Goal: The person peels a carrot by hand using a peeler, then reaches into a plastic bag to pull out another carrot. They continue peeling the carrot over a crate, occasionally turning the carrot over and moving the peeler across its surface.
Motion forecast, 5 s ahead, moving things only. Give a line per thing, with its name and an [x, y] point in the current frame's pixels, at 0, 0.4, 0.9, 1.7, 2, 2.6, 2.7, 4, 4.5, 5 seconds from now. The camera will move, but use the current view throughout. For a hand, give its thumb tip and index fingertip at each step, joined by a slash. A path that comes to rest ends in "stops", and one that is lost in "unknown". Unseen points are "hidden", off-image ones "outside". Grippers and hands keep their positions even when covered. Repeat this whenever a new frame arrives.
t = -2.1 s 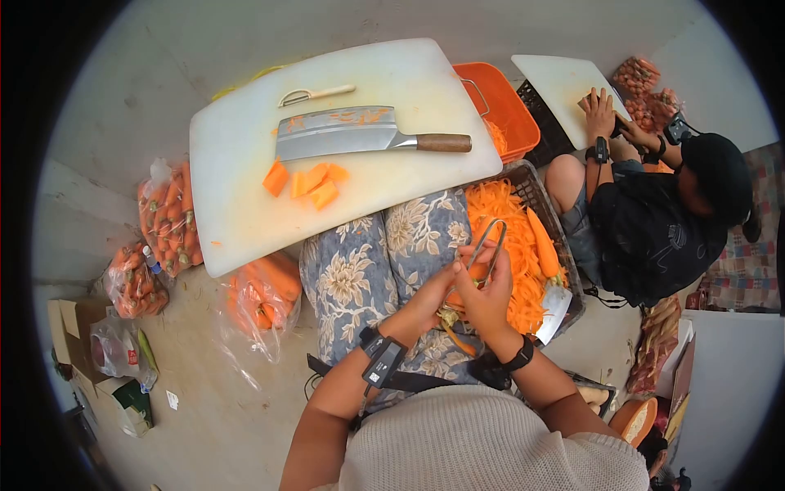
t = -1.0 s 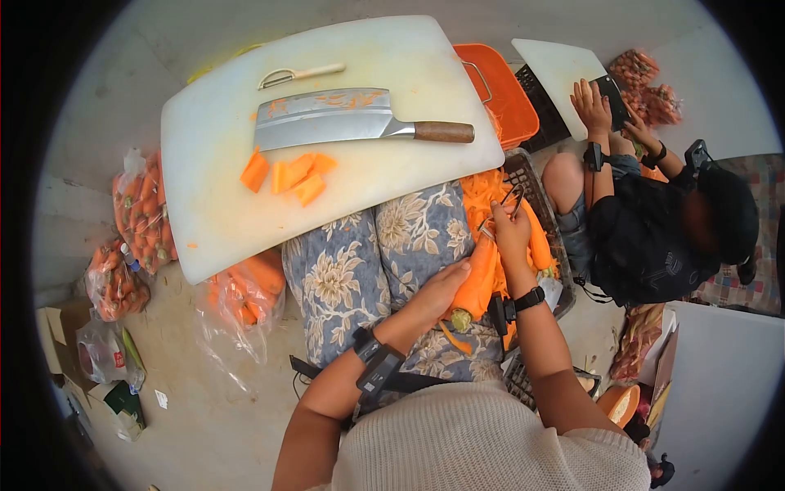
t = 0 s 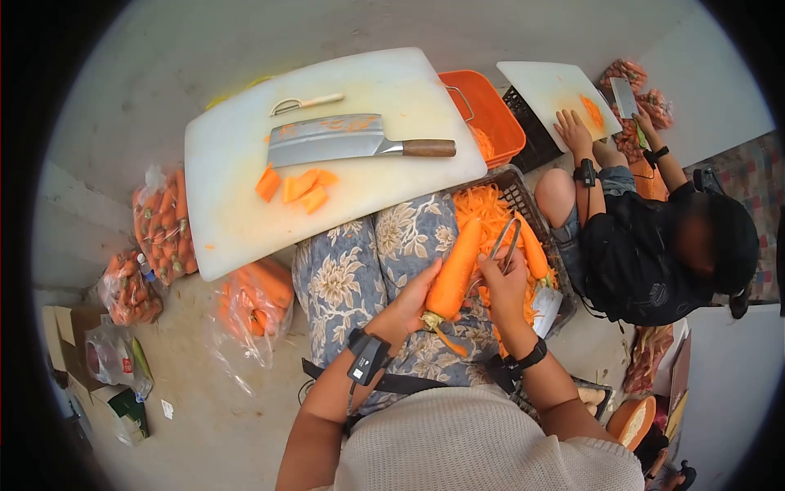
large orange carrot: [454, 273] [452, 280] [458, 287] [464, 279] [458, 275] [460, 274] [460, 272] [467, 282] [466, 282] [456, 278]
metal loop-handled peeler: [502, 248] [459, 253] [472, 230] [490, 218] [500, 258] [490, 244] [482, 252] [491, 218] [493, 213] [502, 275]
left hand: [438, 260]/[467, 271] [434, 259]/[457, 266] [438, 255]/[468, 275] [451, 261]/[467, 271] [444, 262]/[463, 274] [444, 262]/[465, 268] [444, 263]/[464, 268] [451, 265]/[464, 269] [453, 268]/[467, 275] [440, 263]/[466, 275]
right hand: [485, 255]/[496, 259] [441, 262]/[463, 260] [455, 235]/[472, 234] [482, 211]/[484, 223] [496, 244]/[499, 251] [462, 256]/[482, 259] [455, 262]/[476, 265] [479, 224]/[484, 223] [483, 214]/[484, 216] [505, 256]/[502, 263]

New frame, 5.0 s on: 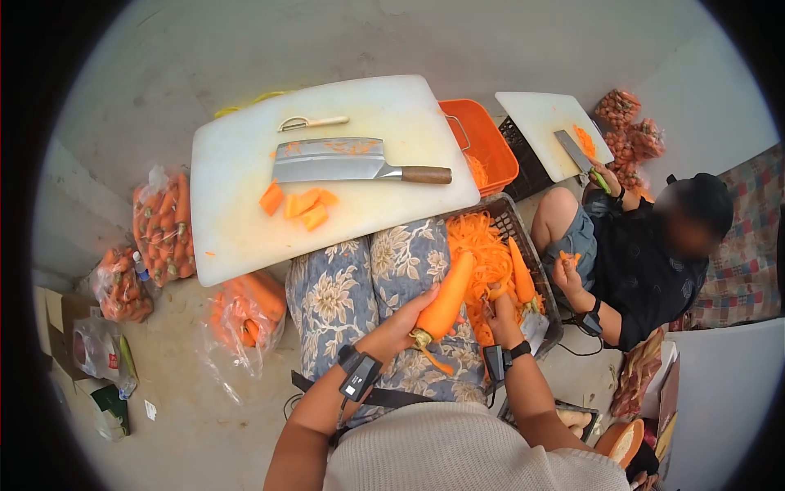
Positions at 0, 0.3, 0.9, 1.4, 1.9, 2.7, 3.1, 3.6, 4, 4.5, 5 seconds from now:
large orange carrot: [446, 300] [447, 287] [446, 306] [447, 294] [443, 292] [445, 282] [448, 288] [448, 300] [448, 300] [447, 299] [446, 294]
metal loop-handled peeler: [491, 298] [495, 266] [467, 256] [468, 239] [476, 292] [459, 264] [459, 259] [467, 242] [466, 242] [464, 249] [494, 275]
left hand: [432, 284]/[456, 297] [435, 282]/[456, 289] [433, 277]/[453, 286] [434, 271]/[455, 289] [429, 276]/[453, 291] [435, 276]/[451, 279] [435, 275]/[450, 283] [438, 278]/[453, 294] [441, 278]/[455, 293] [439, 282]/[454, 299] [435, 282]/[458, 294]
right hand: [494, 281]/[491, 287] [491, 268]/[486, 269] [456, 259]/[463, 255] [464, 234]/[463, 243] [474, 270]/[469, 274] [441, 279]/[455, 268] [450, 262]/[453, 259] [462, 237]/[463, 247] [461, 238]/[458, 245] [463, 241]/[459, 246] [487, 274]/[486, 278]

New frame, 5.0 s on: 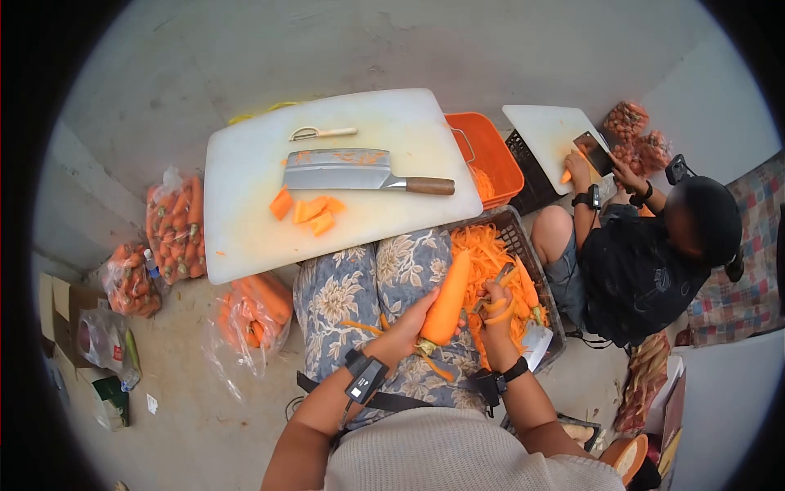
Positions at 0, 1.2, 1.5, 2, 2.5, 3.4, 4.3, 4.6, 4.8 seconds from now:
metal loop-handled peeler: [495, 284] [466, 268] [464, 267] [469, 260] [471, 250] [489, 299] [485, 259] [476, 252] [488, 255]
right hand: [488, 283]/[488, 287] [451, 274]/[466, 262] [453, 270]/[465, 260] [459, 260]/[462, 262] [464, 246]/[464, 254] [486, 281]/[482, 286] [469, 266]/[473, 266] [471, 248]/[470, 255] [472, 257]/[475, 264]

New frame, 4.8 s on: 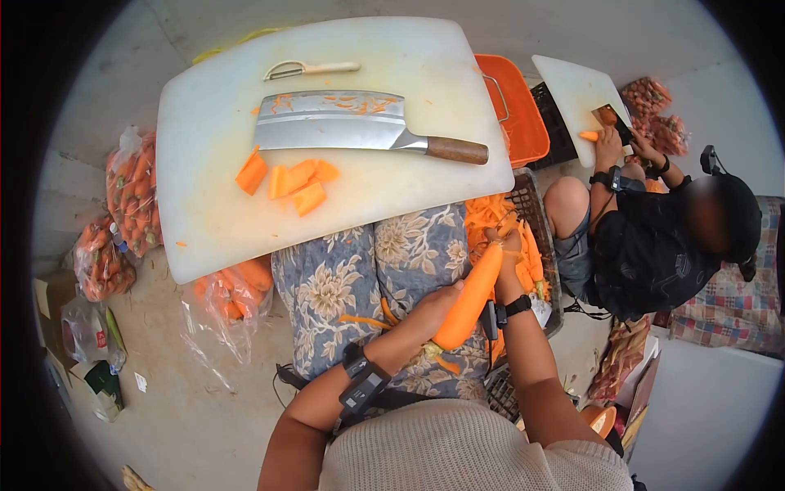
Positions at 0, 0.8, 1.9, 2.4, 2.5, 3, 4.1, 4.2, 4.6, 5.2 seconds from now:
large orange carrot: [470, 298] [461, 277] [466, 301] [459, 296] [458, 294] [465, 284] [465, 301] [465, 303] [460, 298] [464, 283]
metal loop-handled peeler: [504, 230] [486, 270] [494, 224] [511, 278] [517, 280] [485, 276] [493, 224] [494, 226] [486, 275] [480, 280]
left hand: [456, 279]/[473, 300] [448, 277]/[472, 280] [456, 278]/[471, 300] [442, 278]/[470, 297] [442, 278]/[470, 297] [453, 283]/[472, 284] [457, 278]/[471, 300] [457, 279]/[471, 301] [448, 283]/[471, 304] [451, 283]/[476, 286]
right hand: [486, 230]/[488, 236] [469, 284]/[480, 274] [489, 219]/[485, 226] [506, 274]/[503, 275] [509, 277]/[507, 277] [465, 289]/[484, 279] [485, 221]/[481, 225] [486, 222]/[480, 225] [491, 258]/[485, 261] [457, 295]/[477, 287]

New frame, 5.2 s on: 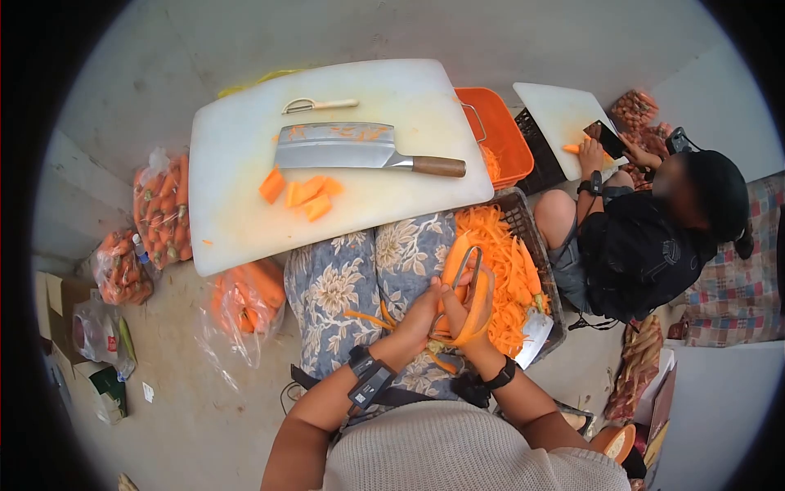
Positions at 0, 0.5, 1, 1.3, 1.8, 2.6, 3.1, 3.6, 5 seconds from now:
large orange carrot: [453, 280] [453, 301] [455, 301] [452, 298] [455, 289] [456, 304] [459, 303] [457, 301] [451, 293]
metal loop-handled peeler: [465, 274] [482, 241] [488, 244] [486, 290] [467, 276] [482, 237] [482, 243] [507, 272] [498, 290]
left hand: [439, 278]/[464, 284] [443, 278]/[461, 298] [443, 281]/[461, 303] [436, 281]/[460, 300] stops
right hand: [446, 288]/[462, 280] [473, 238]/[476, 243] [481, 239]/[478, 241] [486, 273]/[481, 277] [449, 288]/[465, 283] [471, 237]/[480, 242] [478, 234]/[474, 238] [498, 274]/[492, 272] [495, 280]/[488, 283]

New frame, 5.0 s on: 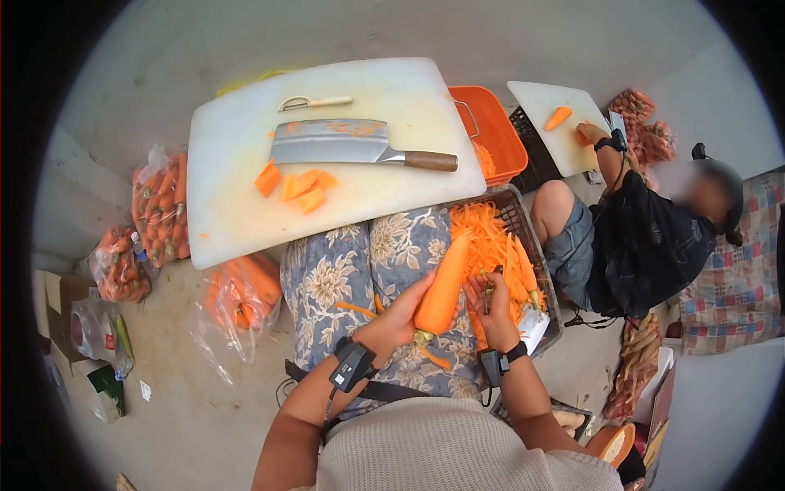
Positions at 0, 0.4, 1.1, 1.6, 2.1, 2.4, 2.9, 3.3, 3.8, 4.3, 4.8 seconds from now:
metal loop-handled peeler: [492, 285] [458, 266] [484, 231] [482, 263] [487, 270] [466, 266] [475, 239] [475, 234] [476, 234] [495, 266] [461, 262]
left hand: [429, 272]/[456, 288] [433, 274]/[456, 274] [442, 274]/[452, 292] [437, 275]/[452, 297] [429, 274]/[453, 285] [432, 275]/[451, 277] [437, 274]/[452, 289] [439, 270]/[453, 288] [441, 274]/[454, 292] [430, 274]/[455, 292] [432, 271]/[452, 272]
right hand: [489, 275]/[483, 277] [442, 277]/[456, 275] [474, 230]/[476, 246] [481, 243]/[474, 250] [475, 275]/[474, 267] [449, 279]/[460, 268] [467, 239]/[468, 245] [469, 232]/[468, 247] [467, 231]/[463, 239] [485, 268]/[484, 267] [449, 270]/[463, 253]

